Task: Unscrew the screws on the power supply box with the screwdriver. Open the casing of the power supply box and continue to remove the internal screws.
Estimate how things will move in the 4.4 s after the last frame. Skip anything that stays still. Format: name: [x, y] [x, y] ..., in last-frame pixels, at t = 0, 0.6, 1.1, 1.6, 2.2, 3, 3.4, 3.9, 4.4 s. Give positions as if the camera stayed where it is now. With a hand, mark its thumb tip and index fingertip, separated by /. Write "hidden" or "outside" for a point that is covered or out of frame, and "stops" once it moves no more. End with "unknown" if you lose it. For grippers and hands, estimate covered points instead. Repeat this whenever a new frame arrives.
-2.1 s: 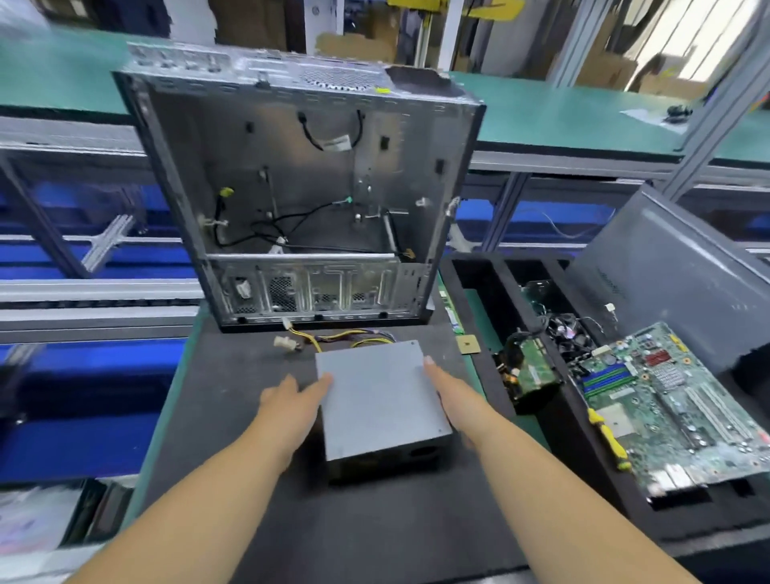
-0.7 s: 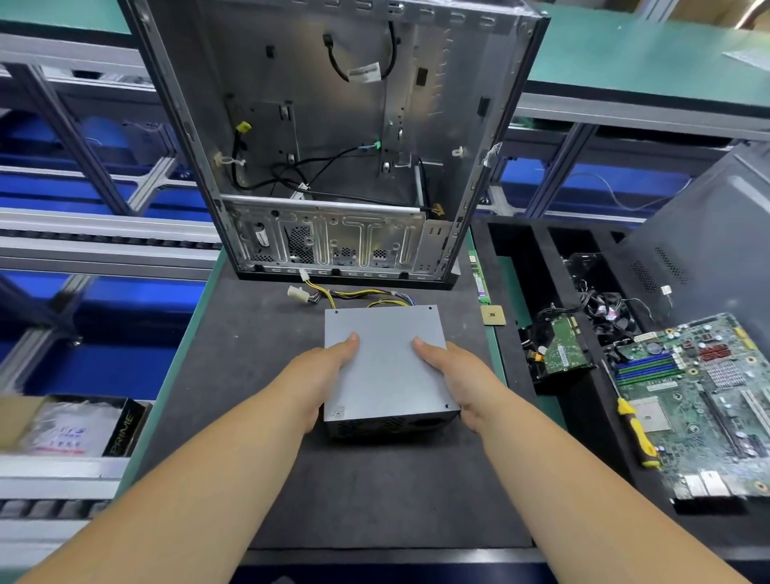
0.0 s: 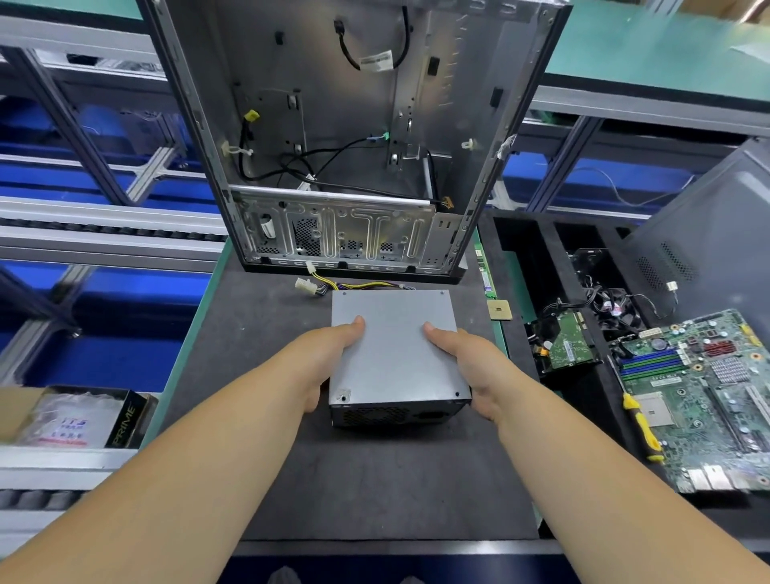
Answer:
gray metal power supply cover: [396, 346] [396, 313] [413, 291] [456, 253] [476, 234] [478, 291] [308, 292] [229, 312] [253, 313]
left hand: [365, 319]/[366, 338] [359, 297]/[367, 315] [349, 289]/[354, 261] [406, 245]/[404, 247] [451, 226]/[432, 222] [415, 325]/[462, 224] [209, 324]/[184, 204] [146, 324]/[128, 258] [191, 339]/[188, 272]
right hand: [422, 327]/[421, 329] [426, 294]/[420, 308] [454, 273]/[445, 258] [568, 249]/[546, 252] [584, 263]/[577, 267] [577, 232]/[535, 260] [374, 207]/[353, 260] [272, 288]/[258, 296] [266, 292]/[273, 291]

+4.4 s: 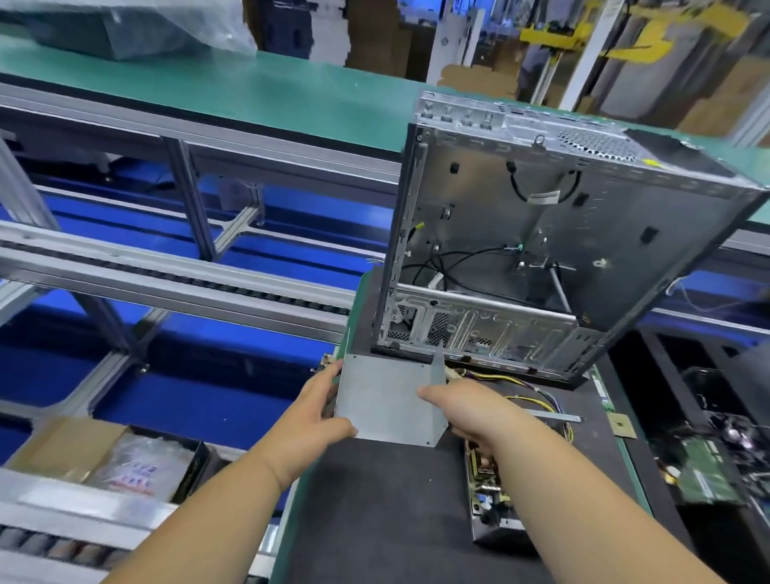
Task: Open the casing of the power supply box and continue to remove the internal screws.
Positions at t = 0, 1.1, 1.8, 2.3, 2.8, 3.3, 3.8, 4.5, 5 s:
power supply box with circuit board: [496, 484] [496, 484] [539, 470] [546, 478] [557, 481] [550, 477] [545, 479] [543, 478] [561, 489]
yellow and black screwdriver: outside outside outside outside outside [662, 459] [651, 459] [694, 549] [743, 564]
left hand: [354, 428]/[352, 358] [480, 460]/[493, 453] [649, 506]/[645, 530] [672, 521]/[696, 537] [569, 466]/[587, 457] [458, 417]/[473, 398] [505, 438]/[516, 418] [539, 543]/[513, 499] [526, 524]/[526, 510]
right hand: [421, 387]/[421, 384] [602, 420]/[581, 414] [750, 518]/[746, 518] outside [720, 467]/[701, 463] [631, 452]/[627, 452] [598, 453]/[606, 448] [599, 533]/[623, 532] [615, 538]/[647, 536]

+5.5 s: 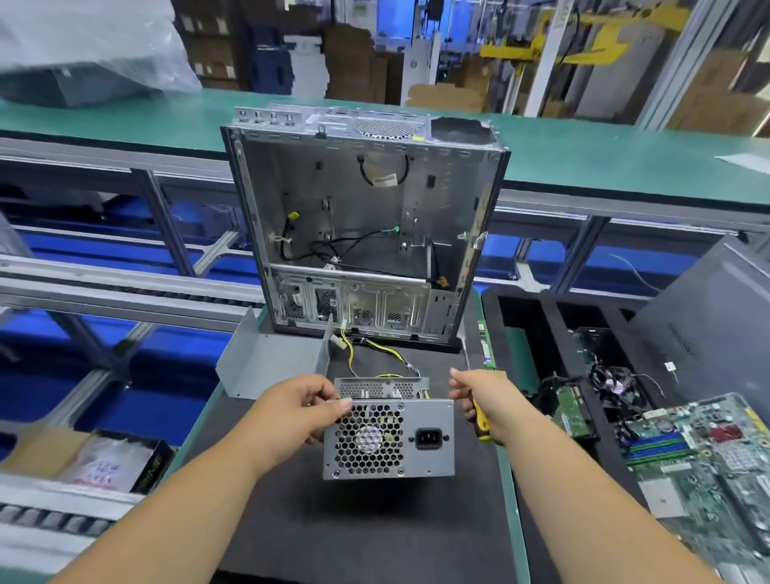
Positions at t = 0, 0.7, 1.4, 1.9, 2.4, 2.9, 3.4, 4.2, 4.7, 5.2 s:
power supply box with circuit board: [389, 431] [390, 430] [388, 395] [398, 378] [396, 385] [395, 387] [398, 384] stops
yellow and black screwdriver: [479, 412] [457, 403] [452, 354] [476, 325] [470, 299] [457, 295] [459, 290] [449, 283] stops
left hand: [350, 404]/[340, 411] [348, 397]/[338, 406] [352, 350]/[341, 372] [372, 340]/[391, 318] [441, 364]/[433, 340] [436, 357]/[435, 343] [434, 352]/[434, 346] [427, 359]/[435, 348] [440, 356]/[431, 347] [443, 354]/[434, 347]
right hand: [448, 369]/[449, 387] [422, 380]/[426, 391] [445, 359]/[433, 358] [484, 334]/[479, 313] [463, 288]/[476, 289] [452, 285]/[461, 279] [452, 283]/[460, 275] [440, 279]/[433, 261] [453, 249]/[452, 265] [445, 250]/[433, 263]

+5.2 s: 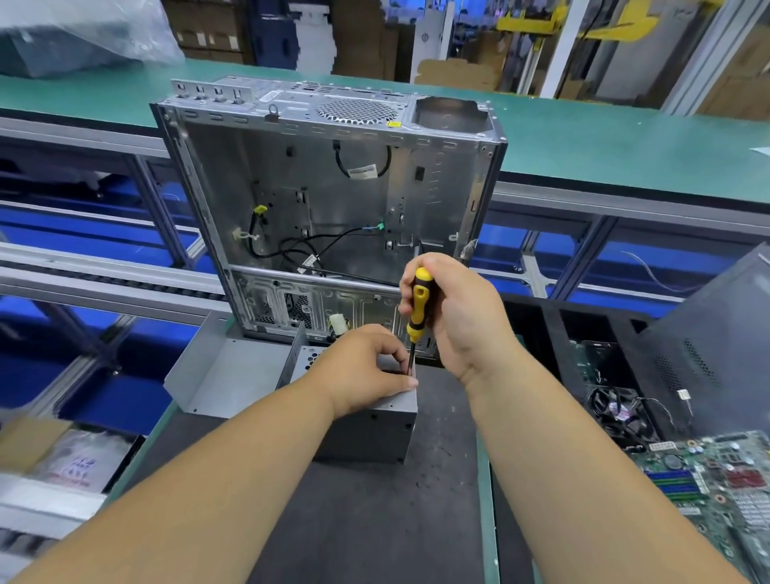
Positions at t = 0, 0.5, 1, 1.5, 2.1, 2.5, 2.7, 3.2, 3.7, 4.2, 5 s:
left hand: [418, 382]/[408, 374] [410, 382]/[408, 374] [406, 383]/[408, 373] stops
right hand: [419, 266]/[402, 283] [424, 259]/[422, 280] [425, 256]/[412, 280] [437, 262]/[408, 287] [431, 262]/[411, 281] [420, 257]/[412, 286] [422, 260]/[424, 285] [429, 250]/[392, 287] [431, 258]/[418, 282] [409, 264]/[410, 287] [436, 257]/[416, 276]

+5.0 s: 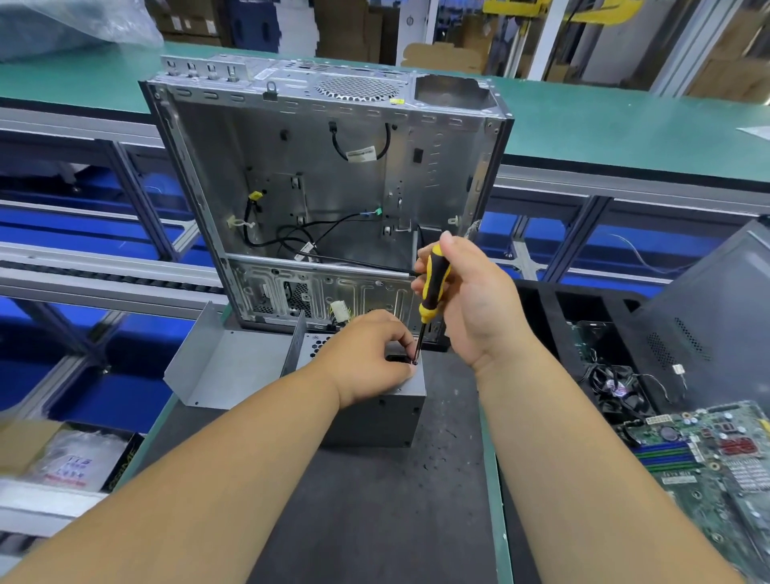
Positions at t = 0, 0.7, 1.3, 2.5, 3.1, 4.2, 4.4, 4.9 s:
left hand: [411, 369]/[414, 361] [410, 369]/[416, 360] [410, 368]/[414, 360] [411, 368]/[413, 359] [408, 370]/[414, 360] [388, 353]/[409, 356] [387, 354]/[408, 358] [407, 370]/[414, 361]
right hand: [442, 237]/[423, 258] [428, 242]/[408, 265] [422, 242]/[417, 267] [438, 235]/[406, 267] [465, 239]/[422, 267] [456, 237]/[425, 260] [467, 234]/[415, 261] [451, 236]/[416, 269]

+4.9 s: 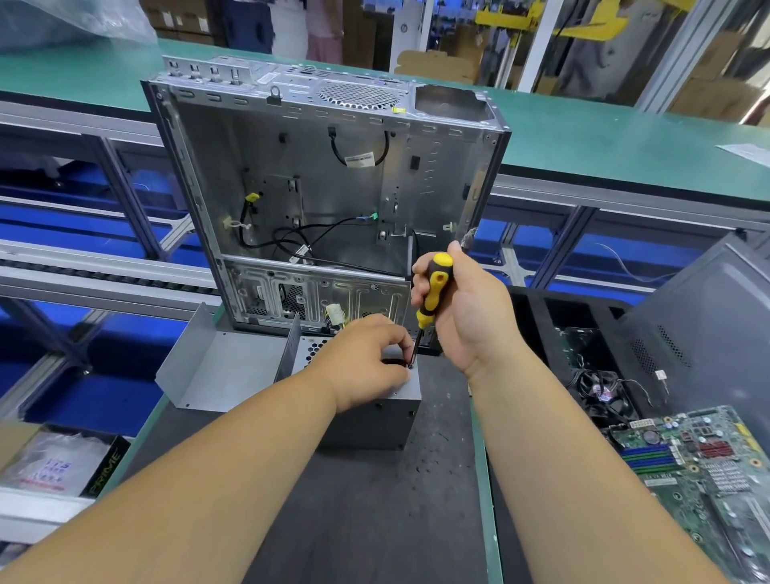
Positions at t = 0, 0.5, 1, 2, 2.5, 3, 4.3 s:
yellow and black screwdriver: [432, 296] [429, 296] [428, 294] [425, 296] [434, 293] [436, 294] [491, 278]
left hand: [403, 373]/[409, 364] [421, 366]/[417, 362] [419, 367]/[416, 361] [415, 370]/[416, 361] [409, 372]/[415, 365] [407, 375]/[412, 366] [416, 369]/[414, 366]
right hand: [449, 243]/[415, 274] [434, 243]/[423, 271] [443, 236]/[414, 261] [429, 252]/[406, 267] [452, 242]/[421, 268] [454, 241]/[421, 264] [496, 254]/[486, 269]

